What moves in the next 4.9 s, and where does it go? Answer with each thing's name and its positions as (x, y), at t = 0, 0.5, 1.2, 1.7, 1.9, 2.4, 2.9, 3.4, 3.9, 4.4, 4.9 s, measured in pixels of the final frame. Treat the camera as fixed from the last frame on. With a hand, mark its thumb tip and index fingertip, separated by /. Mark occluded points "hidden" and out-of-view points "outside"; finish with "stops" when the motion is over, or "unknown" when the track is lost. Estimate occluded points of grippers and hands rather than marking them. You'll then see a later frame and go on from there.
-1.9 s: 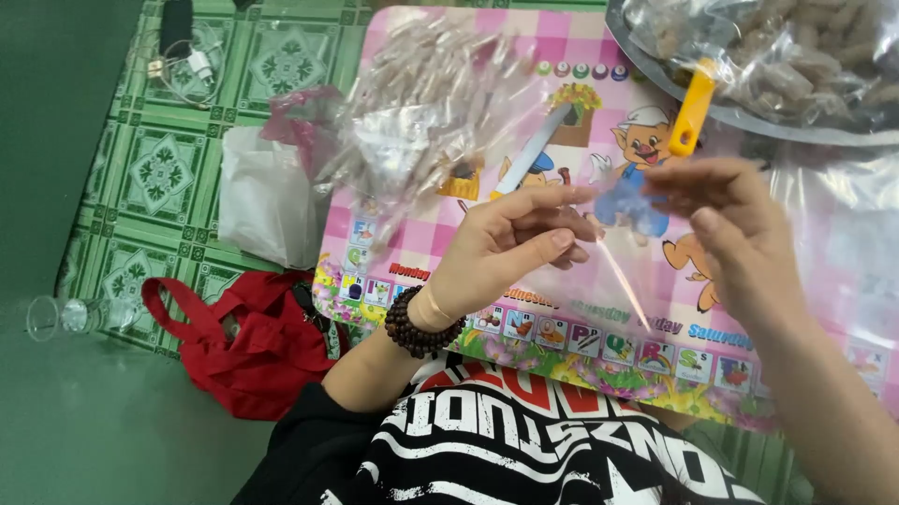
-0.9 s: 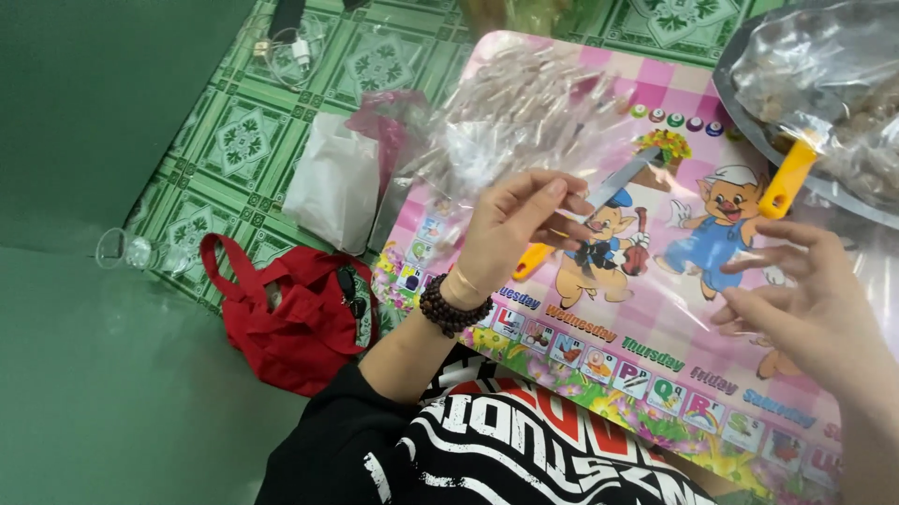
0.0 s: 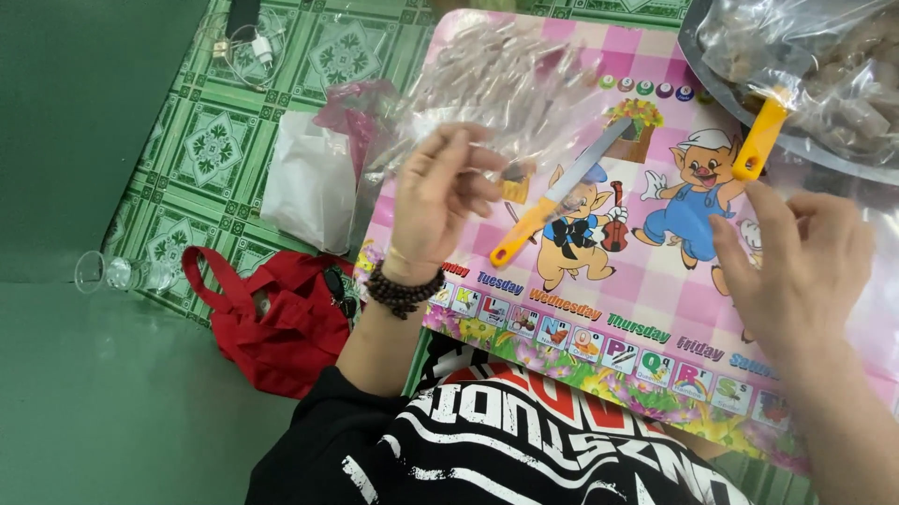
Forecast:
knife with yellow handle: (562, 189) (562, 189) (562, 189) (564, 193) (558, 210) (533, 254) (530, 249) (555, 244) (574, 241) (572, 234) (571, 244)
clear plastic sheet: (730, 238) hidden hidden (621, 246) (621, 246) (621, 246) (613, 236) stops
left hand: (462, 140)/(484, 137) (567, 194)/(598, 210) (588, 200)/(600, 187) (546, 245)/(534, 212) (529, 248)/(514, 245) (475, 273)/(499, 254) (477, 266)/(506, 248) (517, 262)/(544, 247) (534, 260)/(557, 248) (531, 252)/(554, 242) (526, 260)/(553, 249)
right hand: (720, 212)/(755, 189) (685, 296)/(704, 229) (725, 258)/(807, 207) (631, 296)/(630, 237) (631, 293)/(626, 244) (624, 298)/(630, 241) (615, 220)/(596, 207) (611, 250)/(619, 204) (614, 272)/(606, 252) stops

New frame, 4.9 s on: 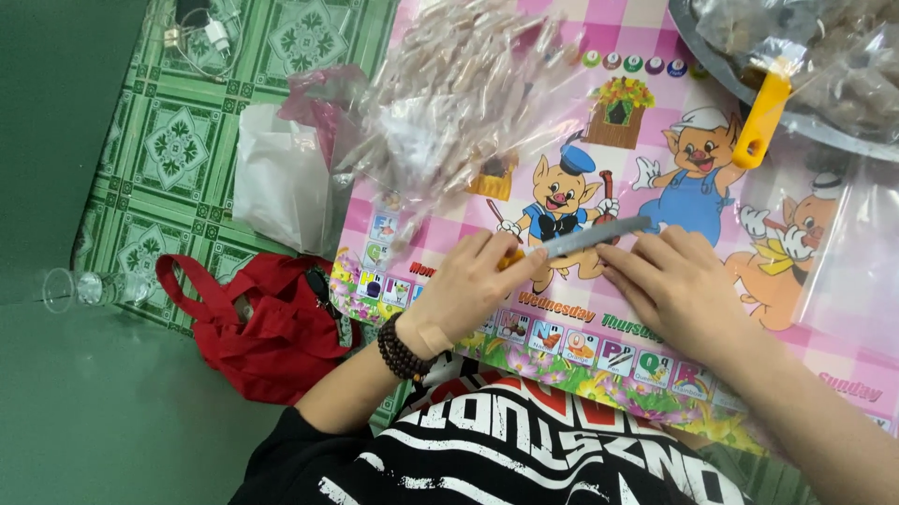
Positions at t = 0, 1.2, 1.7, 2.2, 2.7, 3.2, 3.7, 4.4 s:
knife with yellow handle: (558, 247) (566, 238) (600, 232) hidden hidden hidden (562, 245) (561, 267)
left hand: (511, 263)/(538, 252) (539, 242)/(554, 247) (594, 212)/(590, 217) (607, 216)/(604, 217) (603, 221)/(590, 225) (595, 221)/(589, 226) (545, 268)/(551, 231) (548, 293)/(545, 272)
right hand: (607, 272)/(603, 250) (612, 269)/(596, 248) (613, 276)/(613, 264) (623, 275)/(618, 261) (619, 278)/(612, 260) (614, 277)/(610, 263) (621, 276)/(605, 252) (629, 257)/(618, 238)

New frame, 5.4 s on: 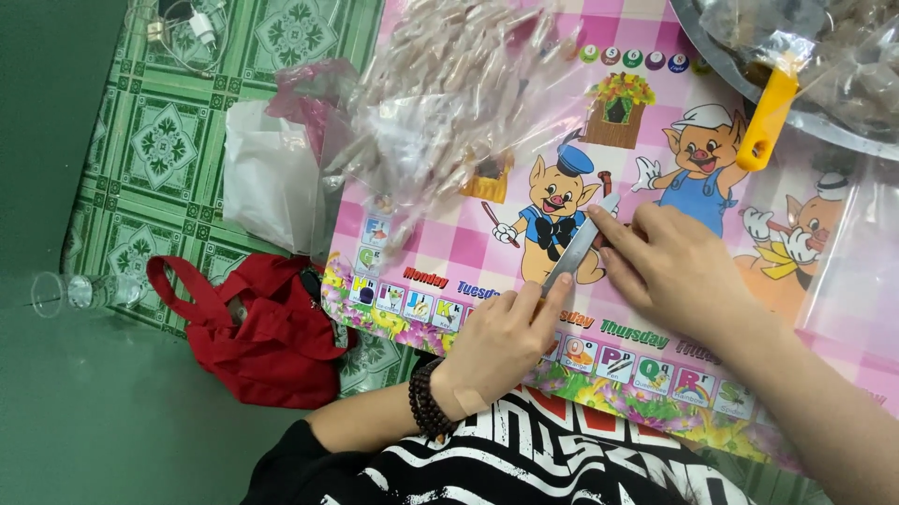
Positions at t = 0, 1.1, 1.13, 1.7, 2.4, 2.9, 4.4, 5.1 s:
knife with yellow handle: (559, 275) (568, 261) (568, 260) (550, 252) (553, 277) (561, 268) (568, 266) (561, 269)
left hand: (544, 305)/(564, 275) (553, 295)/(570, 261) (552, 295)/(570, 261) (535, 298)/(549, 261) (553, 314)/(556, 281) (570, 311)/(567, 270) (571, 312)/(572, 269) (544, 321)/(565, 281)
right hand: (605, 252)/(592, 211) (598, 246)/(597, 204) (599, 245)/(597, 204) (605, 245)/(617, 190) (601, 245)/(604, 217) (601, 244)/(606, 201) stops

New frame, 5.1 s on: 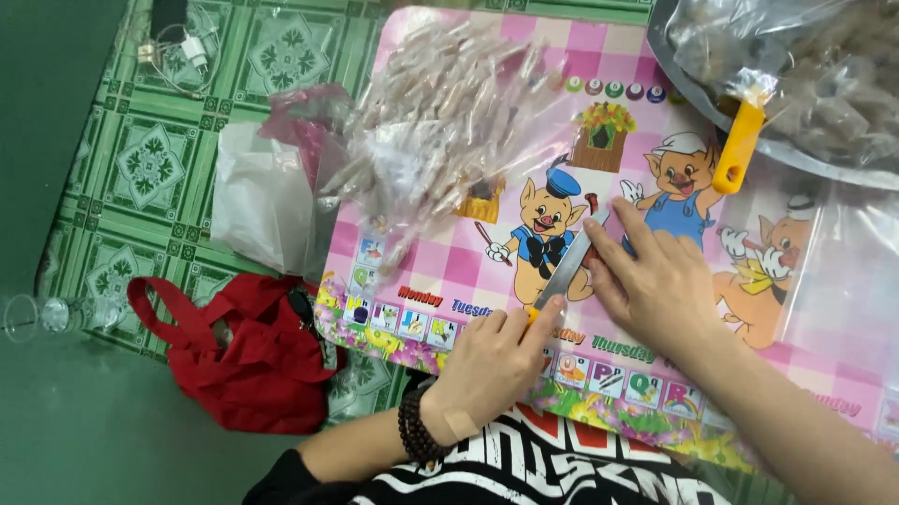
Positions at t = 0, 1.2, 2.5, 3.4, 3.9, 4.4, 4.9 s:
knife with yellow handle: (553, 288) (542, 299) (544, 291) (513, 299) stops
clear plastic sheet: (590, 248) (590, 248) (590, 248) (608, 245) (640, 240) (601, 208) (582, 217)
left hand: (537, 338)/(558, 299) (511, 346)/(537, 310) (515, 336)/(537, 303) (597, 259)/(582, 203) (578, 213)/(596, 188) (533, 180)/(553, 162) (534, 181)/(554, 164)
right hand: (590, 261)/(588, 222) (589, 257)/(588, 222) (589, 259)/(587, 221) (606, 263)/(633, 204) (702, 243)/(694, 225) (646, 245)/(630, 228) (659, 286)/(673, 253)

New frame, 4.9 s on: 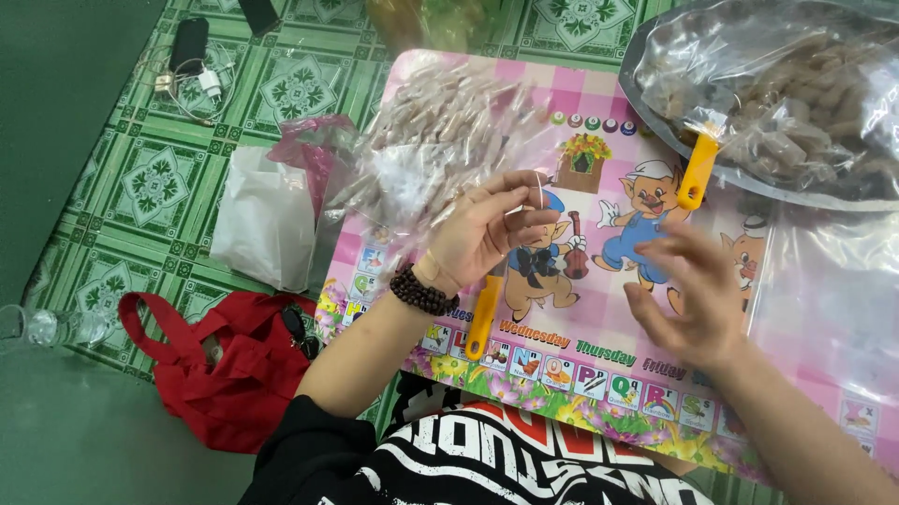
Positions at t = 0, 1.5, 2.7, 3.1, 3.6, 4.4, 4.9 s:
clear plastic sheet: (565, 224) (613, 269) (603, 259) (596, 262) stops
left hand: (523, 194)/(540, 179) (531, 197)/(600, 209) (574, 249)/(574, 189) (577, 245)/(559, 172) (576, 251)/(557, 174) stops
right hand: (631, 284)/(642, 254) (663, 260)/(649, 267) (676, 240)/(674, 190) (626, 266)/(622, 246) stops

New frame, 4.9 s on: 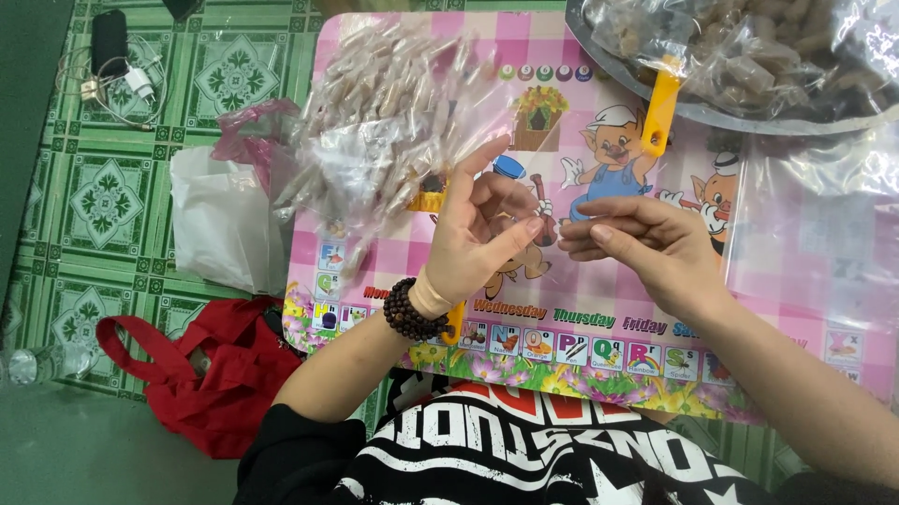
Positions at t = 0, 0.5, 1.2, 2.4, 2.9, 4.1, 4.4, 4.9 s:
knife with yellow handle: (458, 297) (458, 297) (458, 297) (458, 297) (458, 297) (464, 250) (441, 247) (464, 263)
clear plastic sheet: (553, 230) (549, 230) (547, 229) (570, 230) (561, 223) (613, 168) (644, 148) (648, 145)
left hand: (537, 224)/(502, 142) (533, 218)/(498, 139) (531, 215)/(494, 138) (544, 225)/(518, 150) (540, 224)/(509, 147) (486, 270)/(455, 218) (437, 267)/(440, 229) (446, 292)/(446, 256)
right hand: (593, 231)/(577, 210) (580, 248)/(578, 193) (580, 251)/(583, 197) (627, 203)/(613, 191) (599, 226)/(584, 193) (639, 201)/(634, 188) (657, 191)/(653, 178) (677, 173)/(671, 156)

